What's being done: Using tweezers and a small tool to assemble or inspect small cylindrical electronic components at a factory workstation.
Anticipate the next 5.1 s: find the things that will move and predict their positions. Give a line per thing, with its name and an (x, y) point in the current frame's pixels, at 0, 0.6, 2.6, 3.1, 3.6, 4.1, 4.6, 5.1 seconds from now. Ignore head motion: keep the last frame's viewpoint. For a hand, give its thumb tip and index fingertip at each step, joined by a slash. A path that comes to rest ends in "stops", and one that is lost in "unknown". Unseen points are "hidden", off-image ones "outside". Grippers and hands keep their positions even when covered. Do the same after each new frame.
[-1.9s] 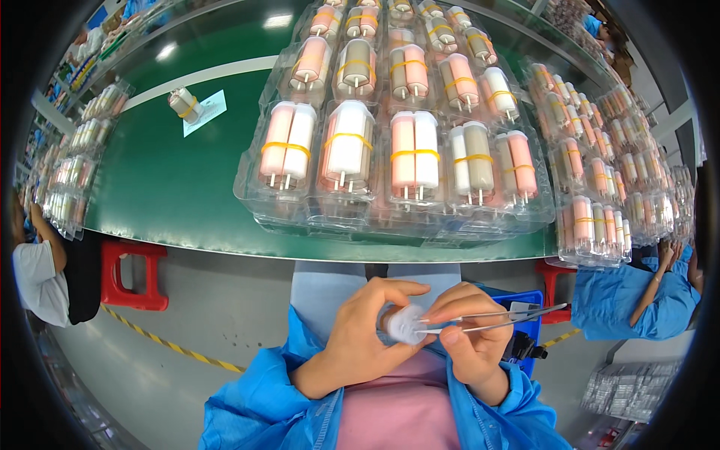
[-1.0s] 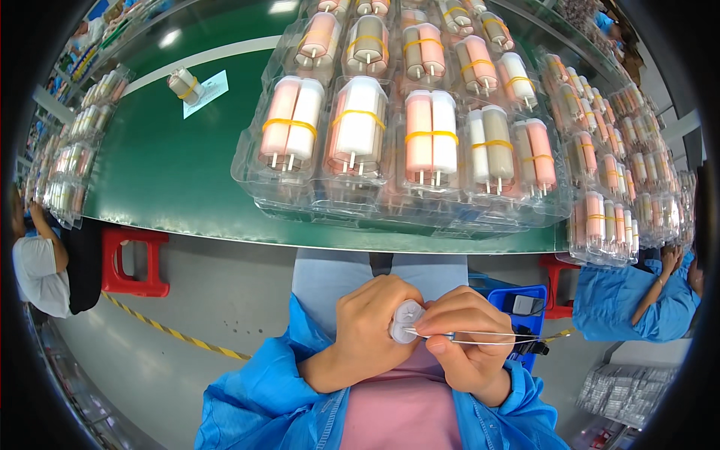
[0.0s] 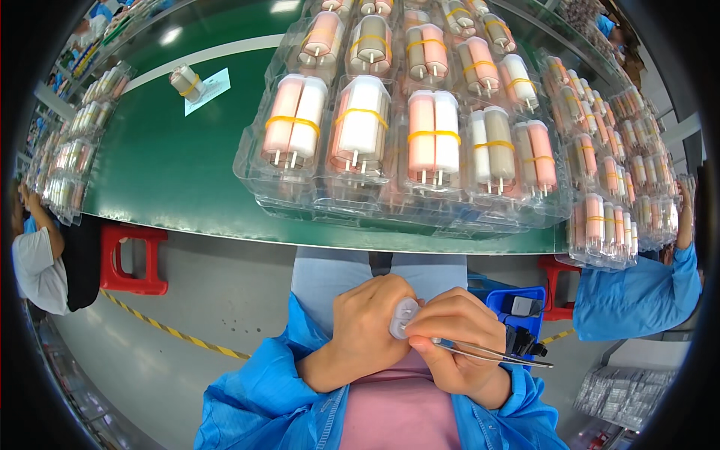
metal tweezers with white tips: (481, 352) (499, 317) (491, 325) (493, 329) (493, 334) (509, 321) (501, 307) (492, 331)
right hand: (406, 340)/(413, 330) (442, 333)/(442, 306) (428, 334)/(434, 315) (422, 333)/(430, 317) (417, 332)/(423, 320) (439, 328)/(445, 305) (454, 318)/(454, 293) (428, 329)/(433, 314)

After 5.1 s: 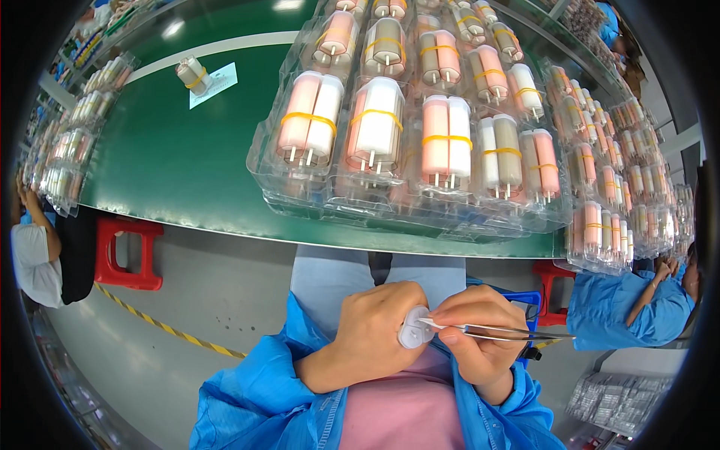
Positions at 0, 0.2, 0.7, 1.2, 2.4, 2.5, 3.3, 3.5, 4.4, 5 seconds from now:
metal tweezers with white tips: (495, 332) (492, 339) (494, 341) (514, 310) (504, 302) (504, 299) (507, 319) (505, 314) (495, 328) (496, 329)
left hand: (433, 320)/(418, 315) (430, 320)/(419, 315) (420, 311)/(413, 310) (424, 307)/(414, 310) (447, 332)/(434, 305) (443, 330)/(435, 300) (431, 330)/(425, 302) (438, 333)/(428, 301) (436, 321)/(429, 305) (434, 324)/(429, 307)
right hand: (432, 330)/(438, 315) (428, 332)/(433, 319) (425, 333)/(432, 318) (468, 318)/(466, 296) (465, 313)/(460, 289) (470, 309)/(462, 286) (461, 331)/(459, 314) (460, 324)/(456, 309) (432, 335)/(437, 319) (430, 334)/(435, 325)

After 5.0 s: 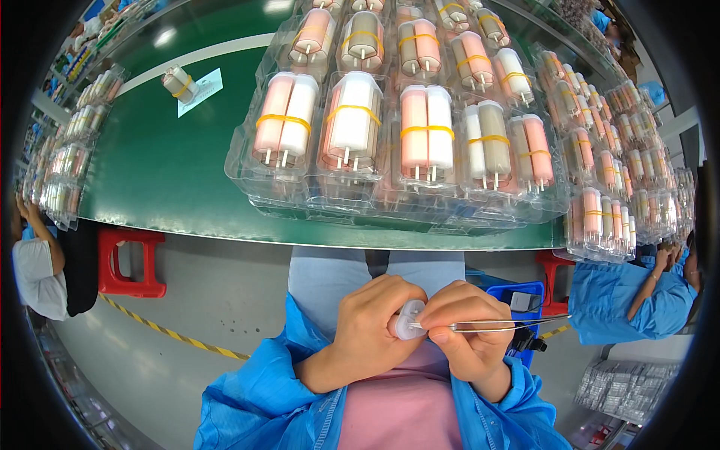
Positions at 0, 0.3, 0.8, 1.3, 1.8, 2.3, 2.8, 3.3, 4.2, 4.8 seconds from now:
metal tweezers with white tips: (491, 325) (486, 342) (483, 336) (503, 319) (492, 336) (486, 342) (487, 341) (489, 336) (489, 330) (540, 309)
right hand: (423, 332)/(428, 323) (413, 333)/(419, 325) (416, 332)/(424, 318) (435, 331)/(442, 313) (418, 337)/(426, 321) (412, 338)/(419, 323) (415, 338)/(422, 324) (417, 337)/(424, 323) (418, 333)/(424, 325) (487, 321)/(483, 300)

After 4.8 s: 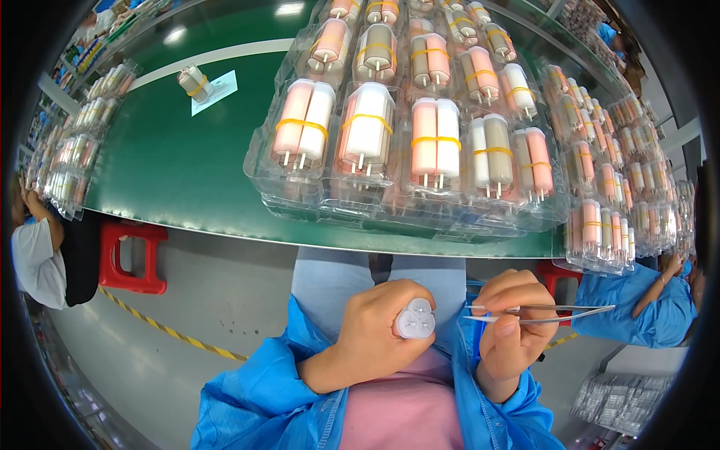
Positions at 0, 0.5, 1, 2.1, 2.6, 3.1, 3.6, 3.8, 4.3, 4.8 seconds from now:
metal tweezers with white tips: (539, 313) (519, 317) (538, 315) (520, 305) (506, 337) (507, 338) (507, 338) (507, 340) (507, 343) (583, 290)
rubber-banded bundle of cylindrical components: (414, 321) (419, 324) (410, 324) (426, 320) (425, 319) (426, 318) (426, 318) (427, 318) (425, 318) (391, 304)
left hand: (429, 325)/(427, 308) (429, 324)/(427, 309) (445, 342)/(436, 326) (444, 335)/(443, 291) (444, 331)/(444, 288) (441, 332)/(446, 281) (440, 333)/(447, 280) (437, 333)/(446, 280) (428, 333)/(443, 282) (425, 330)/(424, 266)
right hand: (488, 322)/(484, 303) (473, 326)/(471, 307) (505, 322)/(513, 281) (496, 314)/(489, 290) (460, 344)/(466, 319) (466, 340)/(465, 320) (462, 339)/(465, 322) (461, 340)/(464, 323) (459, 340)/(462, 323) (572, 276)/(572, 257)

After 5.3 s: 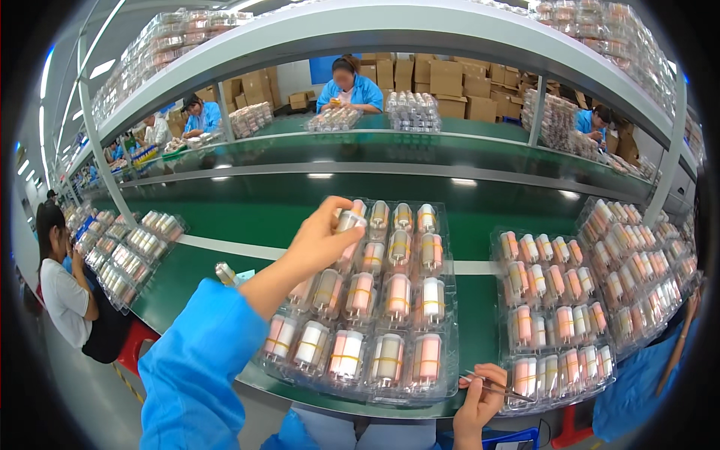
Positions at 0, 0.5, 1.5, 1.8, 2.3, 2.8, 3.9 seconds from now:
metal tweezers with white tips: (498, 388) (495, 385) (487, 399) (499, 425) outside outside outside
rubber-banded bundle of cylindrical components: (350, 228) (355, 234) (367, 246) stops
rubber-banded bundle of cylindrical components: (399, 249) (399, 249) (332, 437) (346, 448) outside hidden outside
left hand: (361, 230)/(351, 214) (408, 241)/(400, 219) (353, 441)/(340, 433) (359, 446)/(349, 442) outside unknown
right hand: (478, 378)/(481, 369) (469, 379)/(477, 368) (467, 395)/(469, 392) (478, 416)/(481, 410) outside/(344, 447) stops

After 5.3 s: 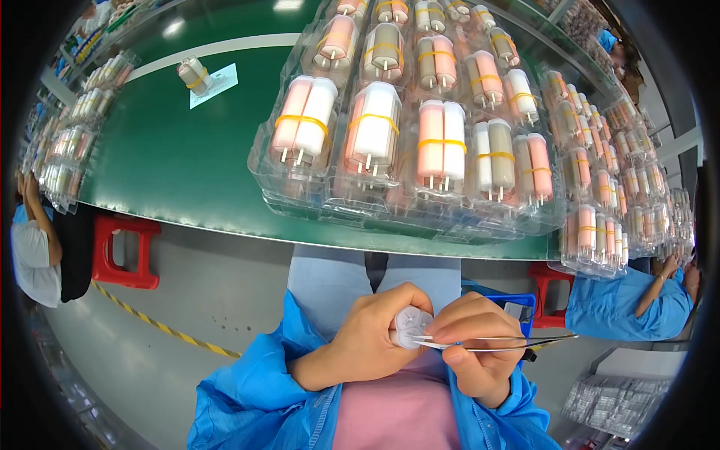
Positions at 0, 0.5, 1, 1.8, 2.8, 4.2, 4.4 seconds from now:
left hand: (433, 337)/(425, 312) (435, 338)/(427, 314) (436, 340)/(427, 316) (429, 333)/(424, 315) (439, 356)/(433, 328) (436, 346)/(431, 324) (436, 348)/(431, 323)

